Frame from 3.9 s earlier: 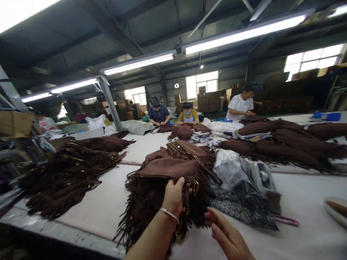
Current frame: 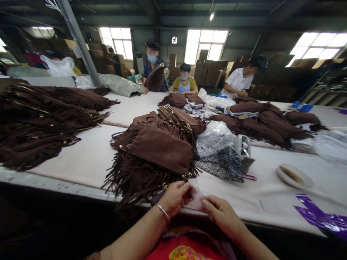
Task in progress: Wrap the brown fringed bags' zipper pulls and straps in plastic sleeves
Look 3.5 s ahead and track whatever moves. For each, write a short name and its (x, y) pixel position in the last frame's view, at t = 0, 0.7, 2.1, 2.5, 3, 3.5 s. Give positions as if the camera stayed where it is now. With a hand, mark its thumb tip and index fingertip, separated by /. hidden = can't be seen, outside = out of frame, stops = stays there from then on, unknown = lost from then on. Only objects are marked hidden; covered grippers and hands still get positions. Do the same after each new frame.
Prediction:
small translucent plastic sleeve: (196, 197) (201, 203) (199, 214) (198, 213) (198, 214) (197, 207)
left hand: (192, 184)/(191, 188) (190, 183)/(193, 186) (192, 179)/(194, 182) (192, 182)/(193, 185) stops
right hand: (203, 200)/(204, 210) (203, 195)/(207, 203) (200, 209)/(203, 215) (198, 207)/(200, 214) (199, 203)/(201, 211) (198, 192)/(198, 200)

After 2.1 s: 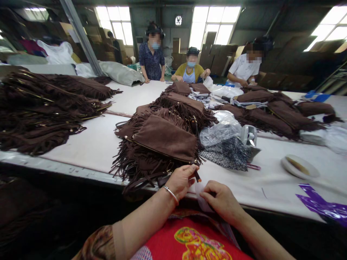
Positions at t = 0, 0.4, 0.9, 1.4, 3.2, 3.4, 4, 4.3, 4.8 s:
small translucent plastic sleeve: (202, 198) (201, 197) (201, 197) (200, 192) hidden (183, 169) (185, 174) stops
right hand: (203, 193)/(205, 199) (201, 191)/(203, 197) (202, 188)/(203, 195) (201, 178)/(201, 185) unknown

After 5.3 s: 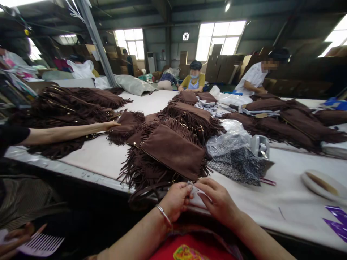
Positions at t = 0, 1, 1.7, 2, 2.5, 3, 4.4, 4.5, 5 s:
small translucent plastic sleeve: (195, 193) (187, 190) (188, 188) (190, 184) (189, 186) (189, 188) hidden hidden (188, 196)
left hand: (195, 186)/(192, 191) (189, 191)/(190, 200) (190, 185)/(188, 195) (193, 183)/(189, 194) unknown
right hand: (202, 191)/(195, 186) (192, 192)/(193, 195) (228, 195)/(219, 185) (315, 172)/(309, 169) unknown

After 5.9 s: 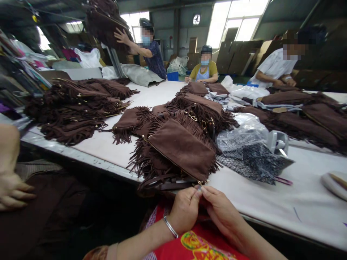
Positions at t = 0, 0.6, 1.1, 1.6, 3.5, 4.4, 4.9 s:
brown fringed bag with strap: (182, 149) (181, 150) (184, 149) (186, 151) (183, 122) (185, 123) (180, 124)
small translucent plastic sleeve: (198, 188) (201, 189) (198, 190) (200, 199) (181, 159) stops
black-and-white patterned plastic bag: (254, 163) (254, 163) (254, 163) (254, 163) (254, 163) (254, 163) (244, 158)
left hand: (200, 190)/(200, 205) (201, 190)/(202, 199) (200, 191)/(202, 198) (213, 207)/(209, 211) (201, 165)/(203, 167) (205, 166)/(202, 167) (198, 166)/(199, 168)
right hand: (201, 188)/(196, 191) (200, 185)/(193, 183) (205, 187)/(200, 192) (203, 185)/(199, 191) (206, 197)/(206, 202) (334, 175)/(333, 176) (243, 144)/(246, 150)

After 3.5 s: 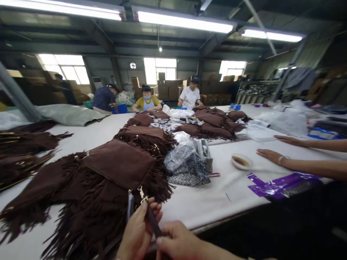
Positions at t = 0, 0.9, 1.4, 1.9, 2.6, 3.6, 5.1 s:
long translucent plastic sleeve: hidden hidden hidden hidden (170, 205) (172, 234) (178, 244)
left hand: (150, 204)/(153, 204) (152, 204)/(153, 205) (147, 208)/(151, 208) (145, 209)/(149, 208) (145, 212)/(152, 210) (152, 217)/(153, 223) (142, 196)/(150, 202)
right hand: (158, 245)/(160, 251) (233, 161)/(234, 161) (184, 161)/(187, 166) (185, 163)/(182, 165) (169, 199)/(172, 206) (169, 226)/(171, 233) (168, 232)/(173, 239)

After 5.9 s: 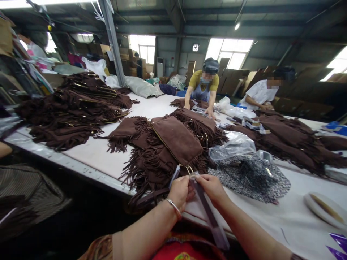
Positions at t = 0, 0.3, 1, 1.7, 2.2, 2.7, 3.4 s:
long translucent plastic sleeve: (209, 211) (204, 203) (198, 196) (196, 196) (194, 201) (191, 204) (187, 200)
left hand: (192, 175)/(194, 178) (198, 180)/(199, 187) (201, 188)/(200, 191) (194, 177)/(201, 183) (197, 189)/(197, 193) unknown
right hand: (196, 176)/(193, 180) (193, 170)/(192, 175) (188, 172)/(190, 173) (189, 165)/(191, 168) (194, 166)/(196, 166) (187, 175)/(191, 183) (192, 175)/(192, 182)

